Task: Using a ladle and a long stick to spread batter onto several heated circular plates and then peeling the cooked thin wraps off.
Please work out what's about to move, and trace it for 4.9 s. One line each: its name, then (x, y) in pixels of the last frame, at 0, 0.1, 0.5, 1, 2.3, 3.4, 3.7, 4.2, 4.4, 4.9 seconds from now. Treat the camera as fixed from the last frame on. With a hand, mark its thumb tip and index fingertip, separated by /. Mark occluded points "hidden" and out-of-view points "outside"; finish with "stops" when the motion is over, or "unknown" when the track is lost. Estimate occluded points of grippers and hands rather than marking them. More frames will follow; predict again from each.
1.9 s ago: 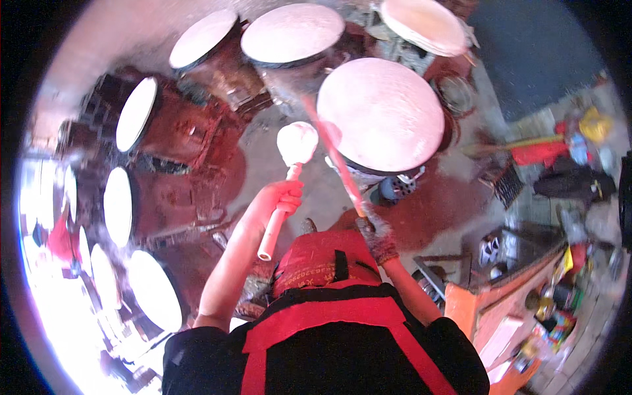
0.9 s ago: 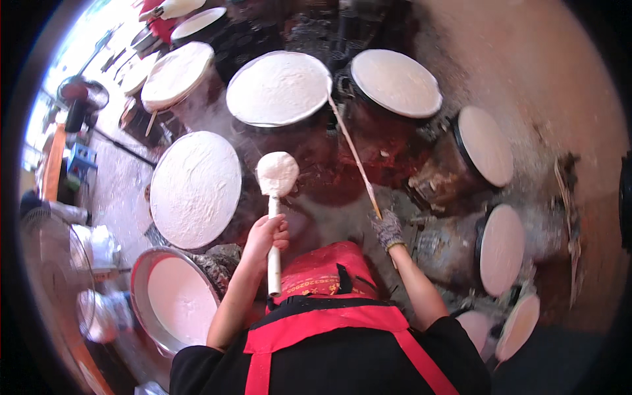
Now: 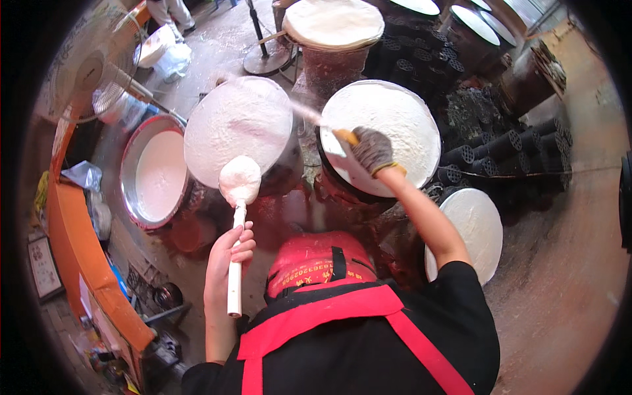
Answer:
metal ladle with white handle: (239, 219) (240, 215) (231, 168) (205, 84) (415, 141) (285, 178) (261, 185) (272, 187) (275, 197) (275, 231)
long flat wooden stick: (314, 118) (337, 87) (386, 2) (408, 10) (438, 198) (410, 140) (393, 147) (385, 142) (406, 173) (378, 161)
thin round white wrap: (383, 128) (381, 129) (404, 63) (342, 12) (338, 20) stops
left hand: (237, 226)/(248, 225) (239, 222)/(250, 221) (229, 173)/(240, 172) (204, 90)/(212, 91) (408, 150)/(404, 141) (298, 191)/(293, 199) (278, 199)/(277, 203) (285, 197)/(279, 206) (290, 202)/(283, 213) (288, 226)/(291, 230)
right hand: (347, 140)/(356, 139) (361, 120)/(365, 120) (386, 21)/(379, 20) (403, 11)/(395, 15) (434, 237)/(435, 226) (397, 150)/(401, 147) (392, 170)/(399, 161) (383, 165)/(386, 157) (402, 187)/(403, 176) (403, 187)/(399, 178)

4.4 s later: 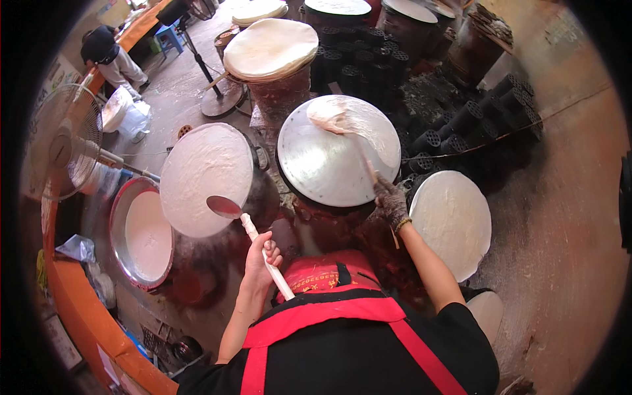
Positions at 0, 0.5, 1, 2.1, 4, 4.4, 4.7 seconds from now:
metal ladle with white handle: (253, 233) (262, 264) (261, 278) (220, 252) (281, 246) (263, 239) (268, 240)
long flat wooden stick: (373, 176) (343, 172) (354, 159) (340, 208) (380, 172) (351, 170) (376, 194)
left hand: (268, 234)/(265, 246) (273, 257)/(277, 260) (280, 273)/(275, 262) (235, 265)/(239, 252) (303, 254)/(305, 250) (276, 250)/(276, 247) (278, 247)/(277, 248)
right hand: (373, 190)/(372, 179) (373, 189)/(368, 182) (386, 176)/(379, 168) (327, 238)/(316, 225) (377, 188)/(383, 178) (348, 194)/(357, 184) (360, 206)/(366, 197)

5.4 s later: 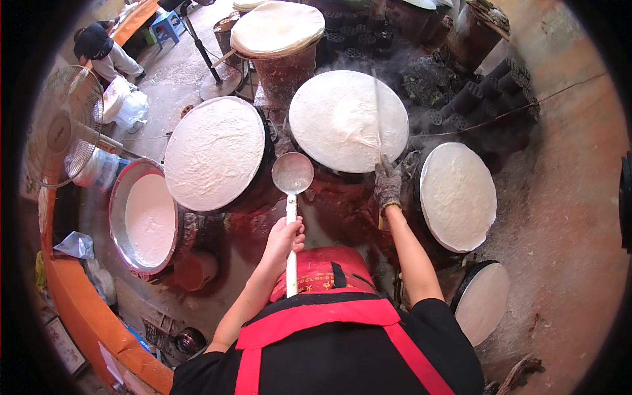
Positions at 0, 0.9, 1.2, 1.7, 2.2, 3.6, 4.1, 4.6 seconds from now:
metal ladle with white handle: (291, 212) (299, 154) (265, 203) (255, 220) (300, 207) (166, 214) (155, 229) (137, 253)
long flat wooden stick: (380, 146) (388, 165) (341, 177) (365, 186) (402, 148) outside (323, 42) (264, 72)
thin round white wrap: (458, 197) (458, 197) (458, 197) (458, 197) (458, 197) outside (272, 37) (278, 28)
left hand: (300, 222)/(301, 219) (306, 156)/(305, 161) (273, 207)/(270, 210) (260, 226)/(259, 228) (297, 211)/(307, 211) (170, 216)/(174, 212) (153, 236)/(159, 226) (137, 253)/(140, 250)
right hand: (377, 170)/(380, 160) (369, 193)/(372, 181) (348, 208)/(358, 194) (350, 227)/(361, 217) (411, 186)/(421, 177) outside (306, 55)/(308, 60) (266, 100)/(269, 106)

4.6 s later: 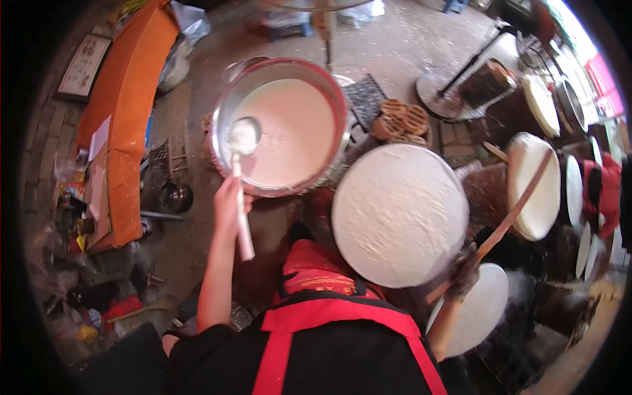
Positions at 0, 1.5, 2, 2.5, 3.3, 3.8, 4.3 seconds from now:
metal ladle with white handle: (237, 176) (124, 51) (271, 250) outside outside (426, 384) (415, 375)
long flat wooden stick: (499, 232) (298, 69) (396, 324) outside outside outside outside
left hand: (238, 179)/(242, 174) (126, 47)/(140, 60) (272, 242)/(262, 256) outside outside (406, 391)/(403, 389) (402, 379)/(394, 379)
right hand: (474, 249)/(467, 248) (326, 203)/(332, 179) (347, 356)/(362, 352) outside outside outside/(416, 394) outside

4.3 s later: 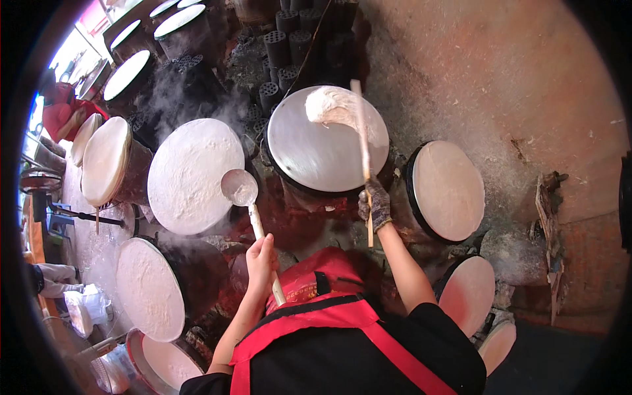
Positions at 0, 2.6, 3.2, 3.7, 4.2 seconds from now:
metal ladle with white handle: (257, 222) (268, 239) (209, 304) (230, 290) (267, 270)
long flat wooden stick: (364, 158) (374, 206) (279, 167) (317, 187) (346, 185)
left hand: (270, 234)/(270, 249) (279, 250)/(281, 262) (226, 311)/(234, 311) (239, 301)/(255, 297) (286, 280)/(294, 278)
right hand: (366, 182)/(367, 172) (406, 244)/(396, 238) (270, 181)/(269, 179) (312, 197)/(311, 195) (352, 206)/(347, 208)

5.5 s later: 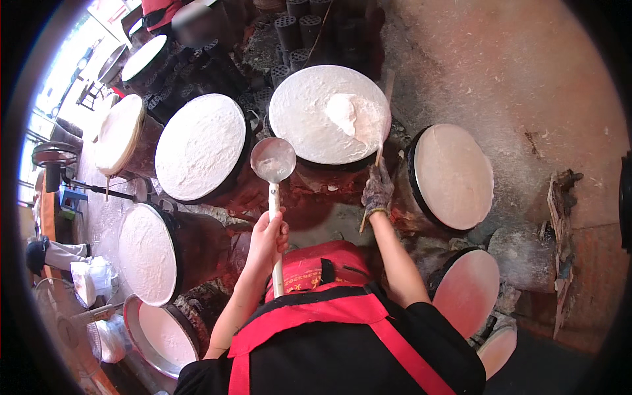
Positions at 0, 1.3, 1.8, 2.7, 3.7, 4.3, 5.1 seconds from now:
metal ladle with white handle: (275, 202) (301, 141) (258, 235) (177, 363) (129, 316) (112, 285) (102, 260)
long flat wooden stick: (379, 150) (376, 166) (351, 168) (163, 312) (112, 51) (150, 86) (166, 235)
thin round white wrap: (147, 254) (147, 254) (147, 254) (147, 254) (103, 118) (121, 131) (121, 131)
left hand: (281, 214)/(285, 215) (305, 141)/(307, 146) (261, 238)/(264, 239) (180, 363)/(184, 362) (132, 321)/(130, 310) (113, 288)/(116, 282) (113, 265)/(109, 266)
right hand: (367, 169)/(368, 162) (373, 172)/(374, 160) (368, 209)/(369, 191) (171, 301)/(160, 288) (115, 74)/(127, 66) (153, 102)/(160, 98) (183, 256)/(179, 239)

